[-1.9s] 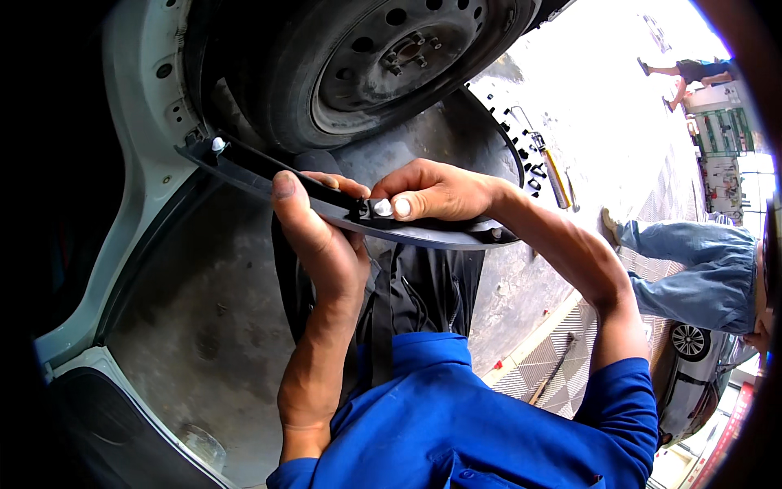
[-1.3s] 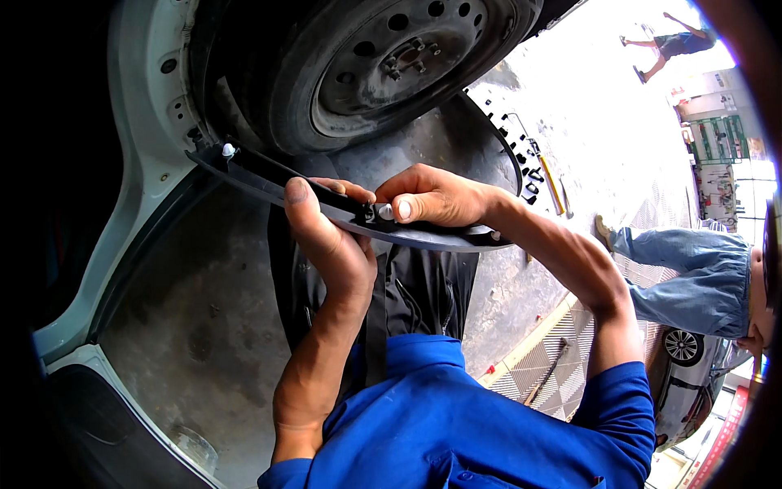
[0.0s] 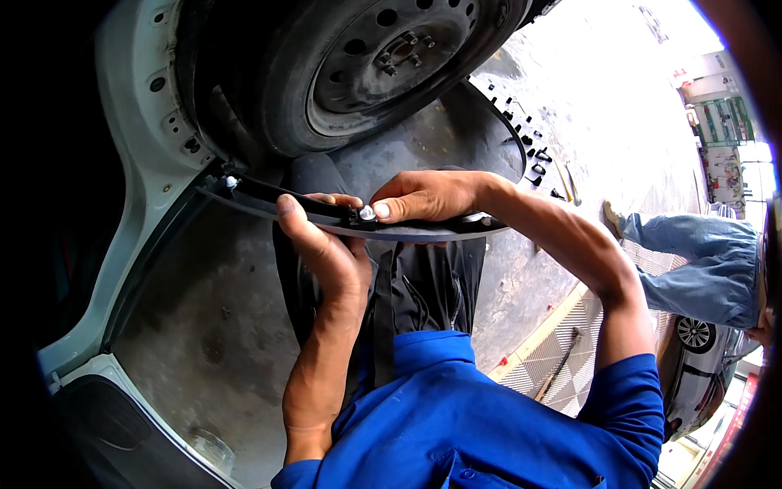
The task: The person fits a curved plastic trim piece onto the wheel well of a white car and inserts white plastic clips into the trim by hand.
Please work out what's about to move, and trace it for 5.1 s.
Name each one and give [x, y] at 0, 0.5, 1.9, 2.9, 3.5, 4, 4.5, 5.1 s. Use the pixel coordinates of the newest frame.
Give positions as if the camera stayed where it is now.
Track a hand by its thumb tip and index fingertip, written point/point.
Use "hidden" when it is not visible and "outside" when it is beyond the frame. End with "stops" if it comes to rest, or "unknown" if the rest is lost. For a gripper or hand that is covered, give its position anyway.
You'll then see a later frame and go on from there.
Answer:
curved black plastic wheel arch trim: [422, 231] [430, 261] [426, 267] [416, 280] [462, 244] [431, 226] [460, 235] [465, 242]
white plastic clip: [367, 214] [380, 257] [365, 264] [377, 259] [345, 247] [300, 231] [326, 236] [358, 251]
white plastic clip: [231, 182] [265, 216] hidden hidden [556, 185] hidden hidden hidden
white plastic clip: [486, 221] [455, 261] [448, 268] hidden [440, 253] [384, 238] [430, 246] [441, 255]
left hand: [272, 198]/[326, 198] [316, 239]/[351, 232] [293, 250]/[336, 243] [334, 235]/[366, 247] [278, 232]/[317, 225] [254, 217]/[295, 215] [259, 214]/[306, 212] [294, 346]/[301, 352]
right hand: [371, 209]/[375, 229] [295, 201]/[307, 191] [271, 242]/[273, 234] [299, 219]/[296, 210] [553, 206]/[547, 198] [498, 298]/[498, 293] [553, 231]/[525, 224] [525, 213]/[521, 216]

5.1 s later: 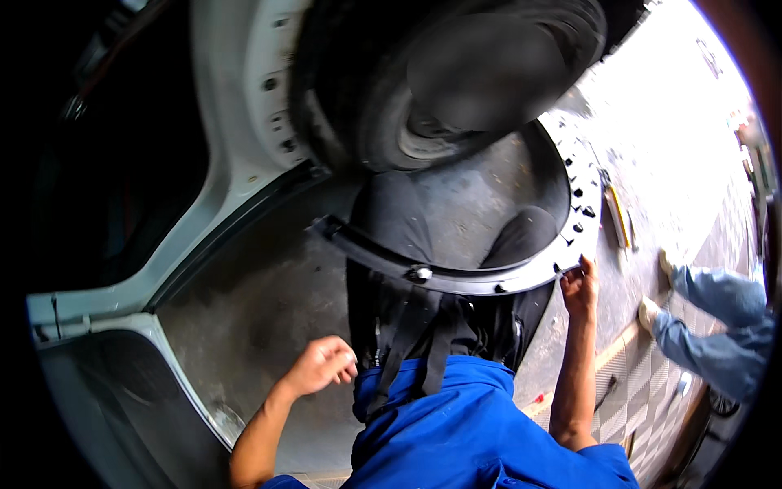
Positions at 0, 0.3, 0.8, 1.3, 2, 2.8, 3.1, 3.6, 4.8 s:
curved black plastic wheel arch trim: [525, 278] [531, 269] [546, 258] [515, 262] [504, 246] [545, 207] [540, 197] [558, 163] [522, 338]
white plastic clip: [423, 274] [445, 266] [462, 250] [399, 260] [391, 240] hidden hidden hidden [356, 258]
white plastic clip: [501, 287] [514, 280] [524, 269] [480, 274] [454, 254] hidden hidden hidden hidden
small clear bag of white clips: hidden hidden hidden hidden hidden [414, 235] [414, 235] [414, 235] [436, 234]
left hand: [350, 353]/[355, 360] [379, 393]/[386, 393] [407, 440]/[413, 432] [394, 418]/[388, 403] [382, 398]/[373, 390] [456, 240]/[476, 205] [470, 244]/[485, 213] [481, 280]/[489, 260] [442, 349]/[485, 310]
right hand: [584, 255]/[580, 258] [584, 250]/[579, 250] [583, 246]/[578, 249] [572, 246]/[565, 251] [557, 239]/[547, 250] [550, 226]/[531, 240] [565, 252]/[549, 258] [428, 238]/[427, 236] [447, 234]/[451, 222]

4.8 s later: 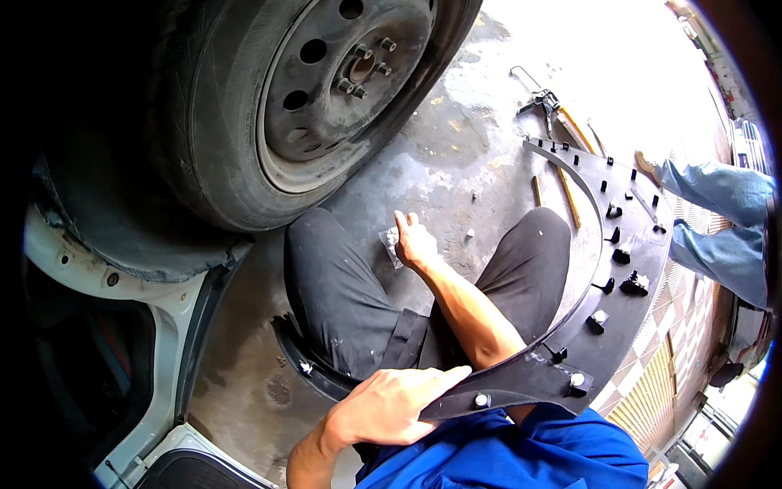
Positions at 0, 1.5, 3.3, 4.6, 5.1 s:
curved black plastic wheel arch trim: [519, 381] [494, 389] [514, 446] [508, 467] [500, 462]
white plastic clip: [305, 367] hidden [310, 384] [315, 380] [311, 378]
white plastic clip: hidden [348, 412] [385, 424] hidden hidden
small clear bag of white clips: [392, 244] [448, 231] stops
left hand: [436, 419]/[468, 365] [249, 314]/[257, 297] [302, 374]/[309, 370] [302, 363]/[318, 349] [299, 363]/[313, 347]
right hand: [404, 238]/[403, 222] [459, 221]/[465, 222] [586, 467]/[584, 460] [390, 448]/[390, 427] [430, 422]/[430, 410]

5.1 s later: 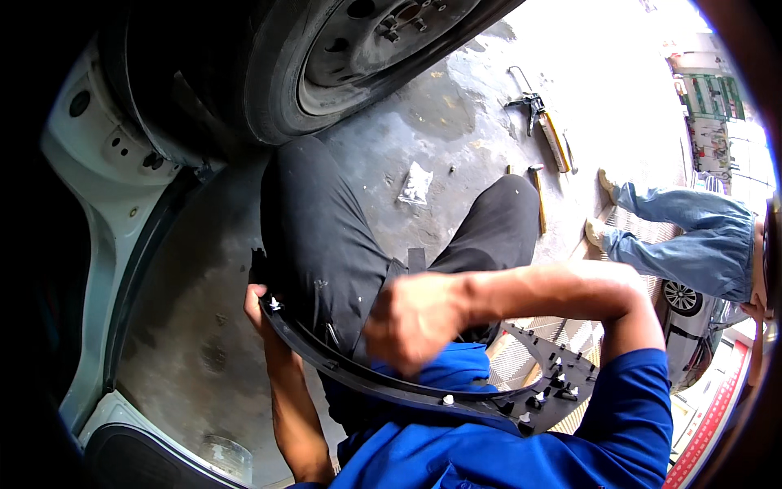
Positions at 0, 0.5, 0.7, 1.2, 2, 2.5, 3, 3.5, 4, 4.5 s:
right hand: [394, 349]/[395, 336] [436, 222]/[424, 209] [378, 329]/[369, 315] [348, 365]/[332, 358] [338, 370]/[334, 362] [335, 372]/[322, 355] [340, 373]/[327, 366] [346, 379]/[340, 363] [345, 377]/[342, 360] [341, 372]/[326, 363]

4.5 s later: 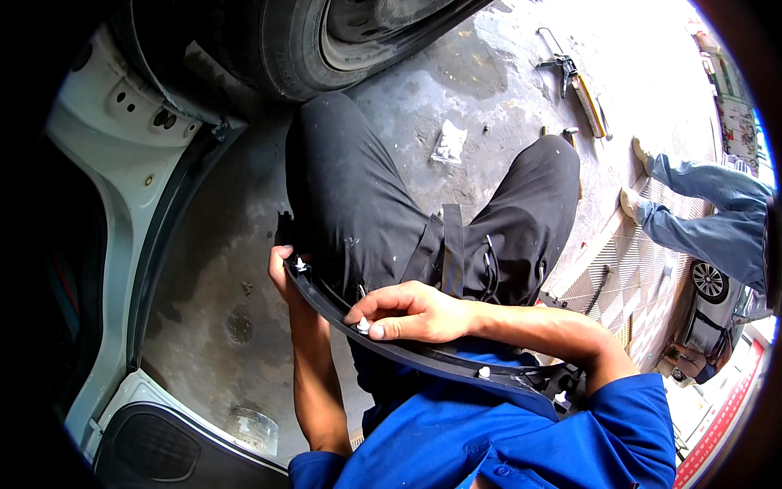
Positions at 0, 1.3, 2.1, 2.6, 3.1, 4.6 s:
white plastic clip: [363, 325] [369, 339] [372, 338] [380, 331] [390, 322] [376, 329]
right hand: [372, 335]/[356, 326] [377, 349]/[370, 339] [388, 348]/[371, 334] [403, 357]/[395, 344] [401, 338]/[390, 320] [380, 339]/[379, 326]

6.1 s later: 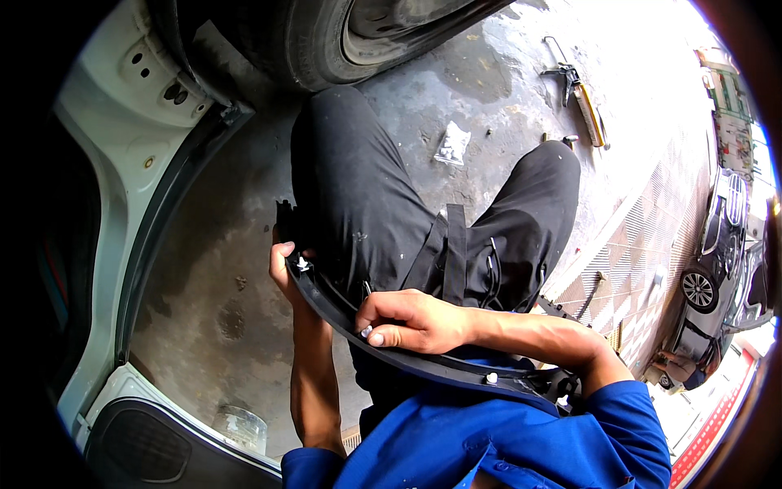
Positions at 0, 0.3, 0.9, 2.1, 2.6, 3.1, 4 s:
left hand: [286, 243]/[302, 240] [289, 240]/[302, 233] [290, 244]/[302, 234] [294, 244]/[303, 236] [293, 245]/[306, 229] stops
right hand: [375, 342]/[368, 332] [386, 342]/[372, 336] [380, 346]/[371, 335] [396, 341]/[370, 331] [434, 311]/[410, 280] [392, 335]/[379, 321] [392, 344]/[377, 324]

